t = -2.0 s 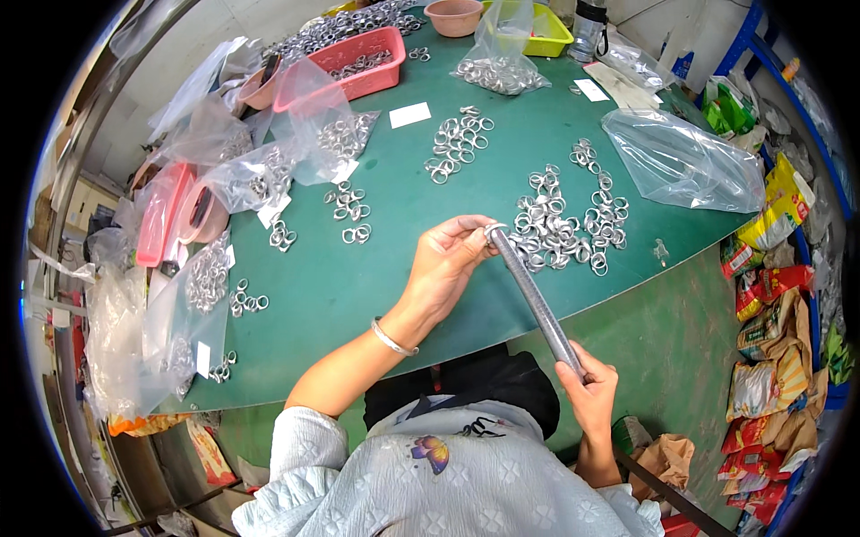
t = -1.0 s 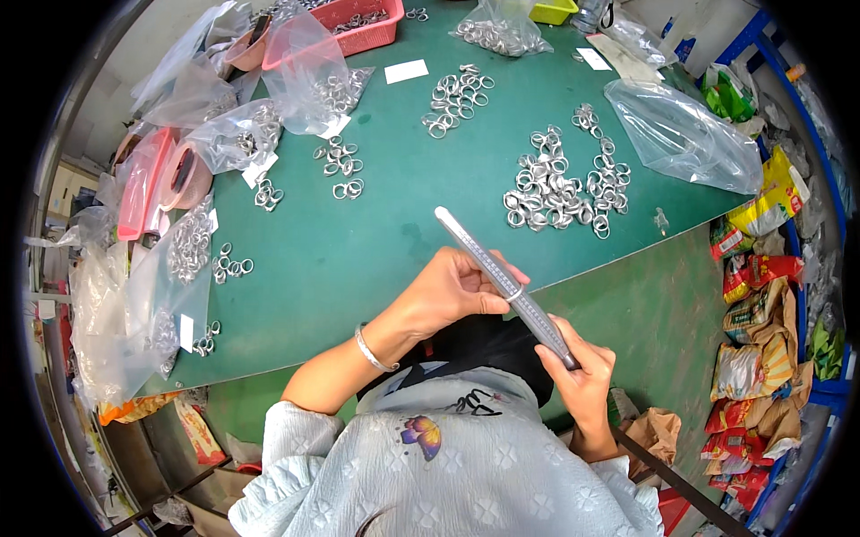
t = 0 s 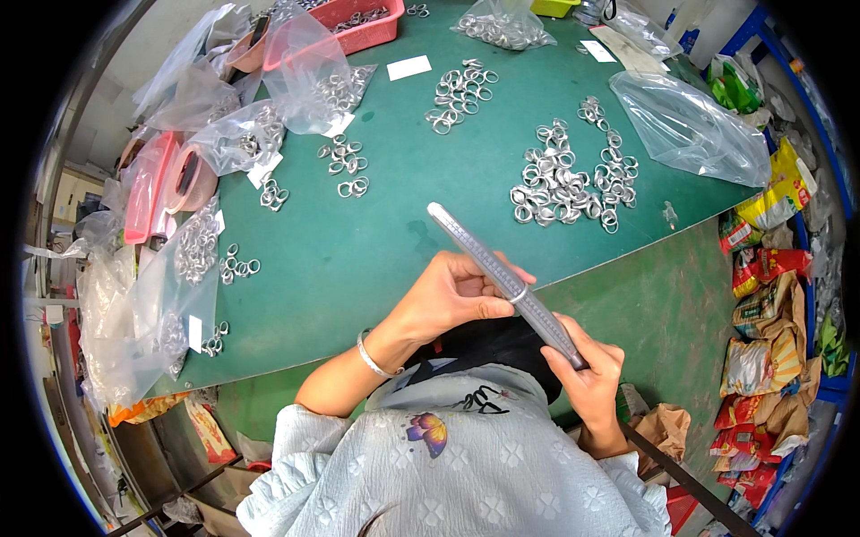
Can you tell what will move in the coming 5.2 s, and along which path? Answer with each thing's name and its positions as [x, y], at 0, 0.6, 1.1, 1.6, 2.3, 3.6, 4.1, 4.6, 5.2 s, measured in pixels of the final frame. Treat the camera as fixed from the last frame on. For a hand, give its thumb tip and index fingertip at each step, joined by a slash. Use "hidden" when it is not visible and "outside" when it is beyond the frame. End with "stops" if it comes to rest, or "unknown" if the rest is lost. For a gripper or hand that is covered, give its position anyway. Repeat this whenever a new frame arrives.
tapered metal ring sizing stick: [511, 285] [505, 289] [527, 279] [509, 271] [590, 242] [490, 282] [502, 296] [478, 315] [477, 320]
silver ring: [519, 295] [515, 301] [417, 212] [273, 285] [259, 278] stops
silver ring: hidden hidden hidden hidden hidden [381, 260] [385, 270] [441, 324] [445, 331]
left hand: [517, 316]/[523, 284] [516, 322]/[524, 287] [426, 224]/[431, 201] [282, 289]/[271, 277] [504, 169]/[514, 141] [408, 242]/[424, 217] [416, 270]/[418, 243] [463, 330]/[466, 303] [466, 343]/[467, 312]
right hand: [544, 350]/[558, 315] [541, 353]/[555, 316] [554, 334]/[563, 306] [539, 324]/[543, 302] [595, 309]/[600, 291] [527, 332]/[530, 305] [539, 342]/[544, 311] [525, 359]/[531, 326] [525, 364]/[530, 329]

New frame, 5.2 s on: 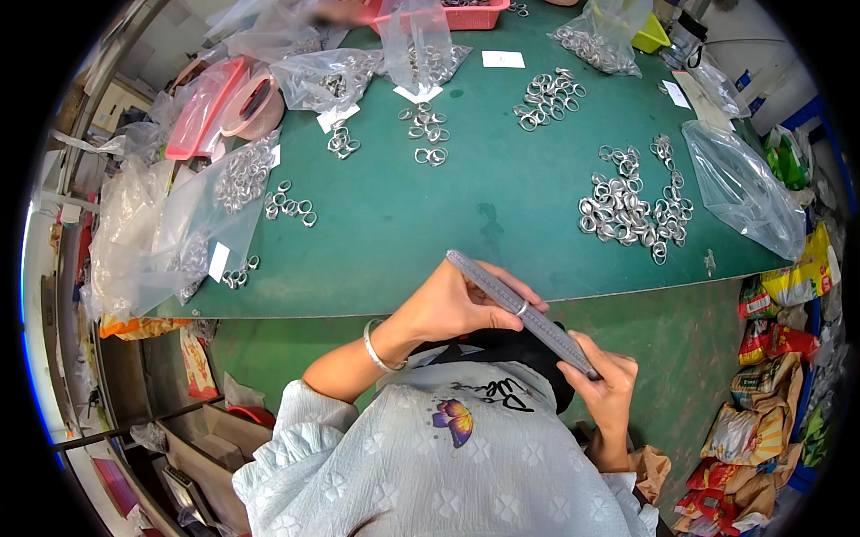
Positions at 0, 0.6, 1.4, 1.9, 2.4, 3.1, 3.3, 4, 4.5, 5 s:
tapered metal ring sizing stick: [527, 313] [527, 306] [547, 306] [609, 280] [665, 268] [597, 280] [593, 292] [554, 305] [551, 300] [546, 299]
silver ring: [523, 309] [519, 292] [435, 188] [417, 131] stops
silver ring: hidden hidden hidden hidden [608, 151] [572, 194] [572, 228] [580, 325] [579, 318] [573, 315]
left hand: [523, 328]/[528, 300] [514, 305]/[525, 288] [444, 192]/[444, 179] [424, 142]/[419, 127] [602, 161]/[608, 149] [558, 208]/[562, 190] [560, 238]/[557, 197] [568, 336]/[581, 309] [574, 336]/[577, 307] [560, 330]/[576, 303]
right hand: [560, 366]/[575, 332] [562, 367]/[576, 335] [573, 357]/[581, 333] [616, 340]/[625, 322] [655, 329]/[659, 313] [610, 343]/[621, 318] [607, 352]/[620, 326] [583, 369]/[605, 335] [579, 367]/[601, 331] [574, 363]/[597, 328]

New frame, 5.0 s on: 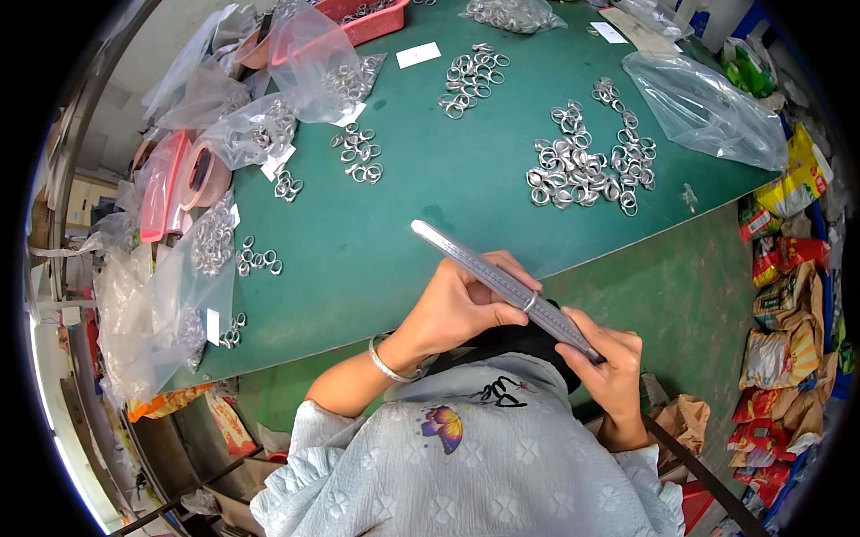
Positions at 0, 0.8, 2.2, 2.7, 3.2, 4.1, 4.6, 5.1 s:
tapered metal ring sizing stick: [508, 289] [504, 291] [516, 271] [594, 234] [640, 236] [531, 280] [521, 293] [520, 296]
silver ring: [531, 302] [527, 303] [292, 194] stops
silver ring: hidden hidden hidden hidden [531, 142] [510, 280] [505, 305] [506, 306]
left hand: [524, 320]/[534, 287] [534, 326]/[536, 290] [305, 203]/[293, 187] [356, 173]/[344, 154] [526, 153]/[533, 144] [517, 300]/[522, 266] [515, 324]/[518, 283] [516, 324]/[518, 286]
right hand: [556, 347]/[569, 306] [556, 347]/[565, 305] [557, 321]/[557, 293] [607, 300]/[615, 275] [640, 299]/[648, 279] [569, 339]/[580, 302] [563, 349]/[576, 309] [563, 348]/[574, 308]

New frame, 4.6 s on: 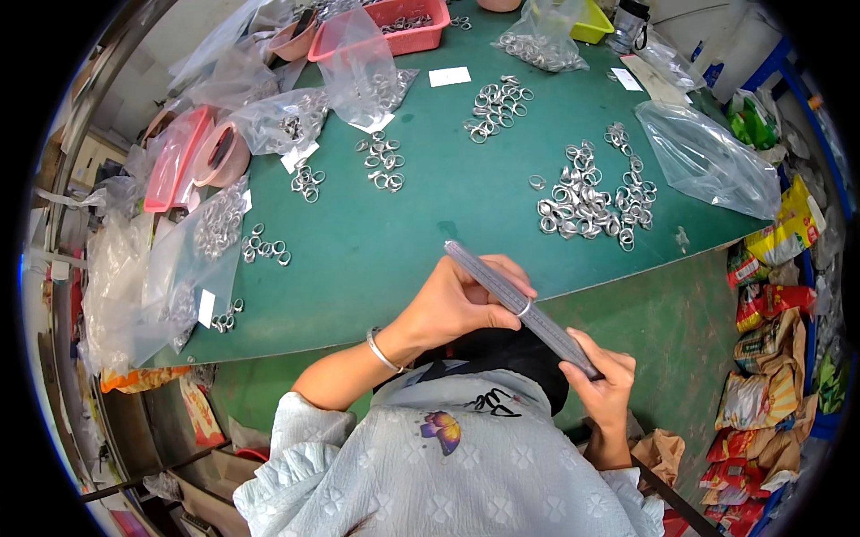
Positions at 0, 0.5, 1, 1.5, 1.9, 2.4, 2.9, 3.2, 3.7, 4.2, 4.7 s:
tapered metal ring sizing stick: [524, 309] [523, 311] [523, 310] [526, 294] [529, 286] [520, 283] [610, 249] [613, 257] [533, 283] [529, 292] [511, 301]
silver ring: [524, 309] [525, 311] [524, 309] [430, 229] [299, 251] [232, 308] [239, 312] stops
silver ring: [536, 183] [536, 183] [536, 183] [536, 183] [536, 183] [536, 183] [536, 183] [536, 178] [459, 210] [472, 240] [516, 307]
left hand: [523, 331]/[528, 296] [525, 332]/[528, 299] [525, 330]/[527, 301] [437, 233]/[445, 219] [303, 252]/[303, 245] [244, 304]/[235, 295] [477, 217]/[484, 193] [539, 185]/[537, 171] [464, 214]/[467, 206] [461, 244]/[471, 221] [509, 318]/[522, 296]
right hand: [558, 364]/[573, 327] [557, 364]/[572, 327] [556, 364]/[570, 327] [558, 347]/[566, 317] [557, 337]/[560, 310] [549, 332]/[550, 306] [609, 311]/[616, 291] [612, 318]/[619, 298] [558, 339]/[564, 312] [556, 348]/[564, 318] [546, 360]/[559, 325]

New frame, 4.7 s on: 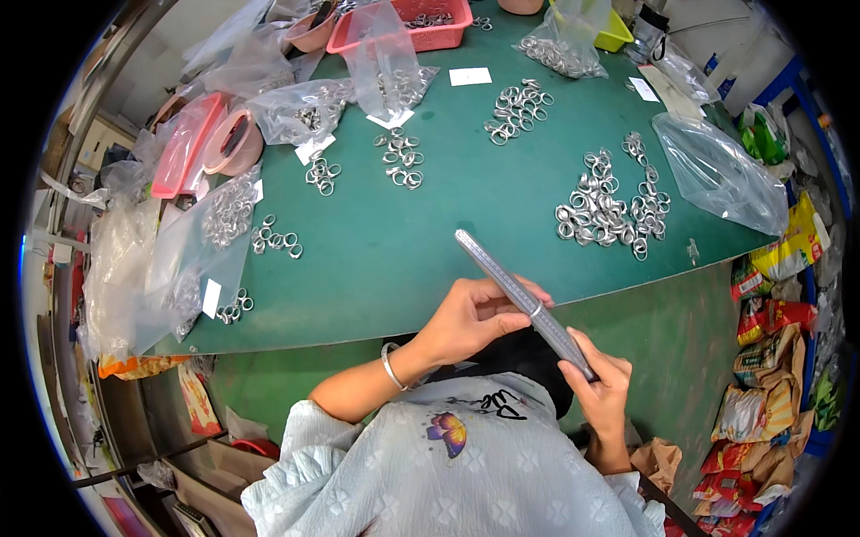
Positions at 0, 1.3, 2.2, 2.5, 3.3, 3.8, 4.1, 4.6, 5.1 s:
tapered metal ring sizing stick: [528, 305] [516, 312] [512, 309] [511, 311] [509, 306] [509, 304] [517, 301] [515, 297] [513, 294]
silver ring: [536, 311] [527, 315] [523, 310] [522, 312] [511, 303] [511, 302] [490, 274] [345, 265] [296, 259]
left hand: [529, 322]/[542, 300] [526, 328]/[533, 306] [521, 322]/[527, 299] [521, 326]/[525, 303] [508, 316]/[516, 294] [506, 313]/[514, 293] [487, 286]/[495, 264] [356, 270]/[348, 254] [306, 263]/[288, 248]
right hand: [559, 365]/[574, 330] [555, 372]/[570, 333] [549, 369]/[565, 329] [548, 369]/[563, 330] [545, 361]/[559, 324] [543, 359]/[557, 323] [550, 354]/[560, 323] [549, 343]/[549, 318] [549, 342]/[550, 317]

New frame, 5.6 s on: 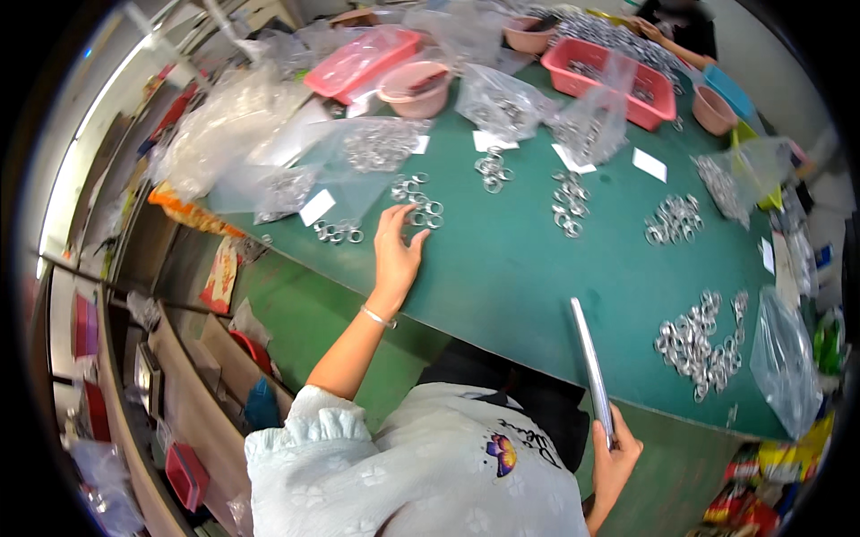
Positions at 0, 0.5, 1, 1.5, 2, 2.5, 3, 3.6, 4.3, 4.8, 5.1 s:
tapered metal ring sizing stick: [597, 372] [667, 399] [727, 406] [746, 317] [747, 342] [726, 402] [702, 376] [692, 349] [651, 358] [635, 352] [629, 358]
silver ring: hidden hidden hidden hidden hidden [695, 336] [665, 349] [642, 294] [640, 271] [637, 322] [639, 340]
left hand: [425, 233]/[417, 205] [639, 365]/[679, 319] [674, 373]/[705, 343] [675, 367]/[699, 350] [679, 366]/[690, 361] [692, 339]/[706, 335] [665, 343]/[668, 345] [650, 296]/[650, 283] [629, 280]/[632, 268] [631, 327]/[639, 303] [632, 351]/[648, 331]
right hand: [597, 424]/[609, 404] [640, 447]/[651, 437] [690, 441]/[695, 431] [717, 361]/[711, 356] [710, 380]/[707, 374] [685, 444]/[685, 434] [667, 426]/[670, 411] [671, 410]/[677, 390] [654, 416]/[667, 392] [643, 415]/[660, 387] [638, 421]/[663, 392]

